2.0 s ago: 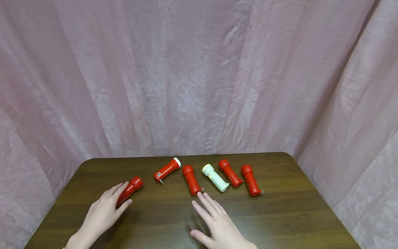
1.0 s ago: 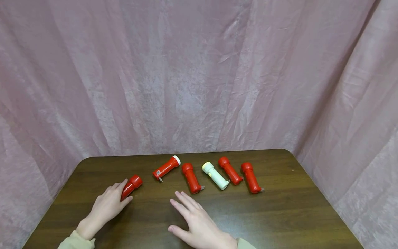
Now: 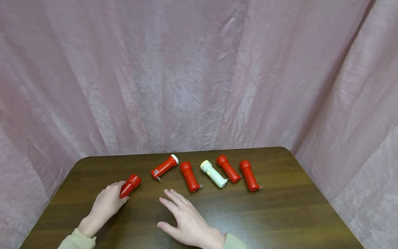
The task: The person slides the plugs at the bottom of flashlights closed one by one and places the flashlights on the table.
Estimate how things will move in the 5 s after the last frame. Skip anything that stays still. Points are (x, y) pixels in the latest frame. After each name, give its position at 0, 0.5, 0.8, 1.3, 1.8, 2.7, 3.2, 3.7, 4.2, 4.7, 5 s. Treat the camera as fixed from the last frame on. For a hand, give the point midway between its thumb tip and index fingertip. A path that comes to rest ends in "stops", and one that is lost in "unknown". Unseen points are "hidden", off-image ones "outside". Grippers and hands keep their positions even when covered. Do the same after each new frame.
red flashlight: (128, 189) (130, 187) (132, 183) (137, 182) (143, 182) (148, 183) (150, 182) (151, 182) stops
left hand: (127, 190) (131, 184) (133, 179) (137, 178) (141, 179) (147, 180) (150, 179) (152, 180) stops
right hand: (158, 209) (155, 207) (154, 203) (152, 202) (152, 200) (152, 198) (155, 196) (157, 197) stops

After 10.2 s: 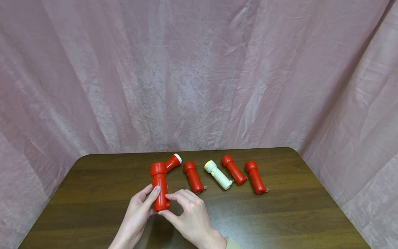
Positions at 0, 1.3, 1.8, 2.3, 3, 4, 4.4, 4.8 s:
red flashlight: (160, 187) (157, 191) (149, 198) (141, 205) (135, 209) (134, 212) stops
left hand: (161, 185) (155, 187) (147, 194) (137, 200) (133, 203) (132, 206) stops
right hand: (160, 204) (158, 207) (149, 213) (141, 219) (135, 225) (133, 228) stops

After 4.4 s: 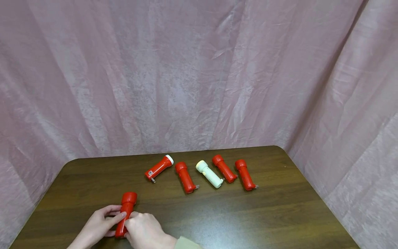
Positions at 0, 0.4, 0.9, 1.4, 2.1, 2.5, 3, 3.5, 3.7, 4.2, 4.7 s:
left hand: (124, 209) (123, 208) (123, 208) (122, 207) (116, 195) (123, 185) (139, 172) (146, 170) (147, 171) (150, 168) (156, 166)
right hand: (126, 230) (125, 230) (125, 232) (124, 235) (131, 228) (138, 222) (151, 209) (158, 202) (159, 200) (157, 195) (157, 191)

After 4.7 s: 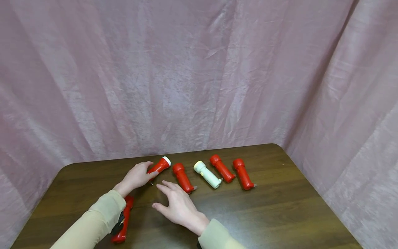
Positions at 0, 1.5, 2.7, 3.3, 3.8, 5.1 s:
red flashlight with white rim: (157, 169) (157, 169) (153, 170) (155, 175) (157, 177) (158, 183)
left hand: (153, 168) (157, 168) (157, 165) (158, 169) (157, 172) (160, 179)
right hand: (154, 193) (158, 182) (160, 182) (160, 189) (161, 191) (163, 198)

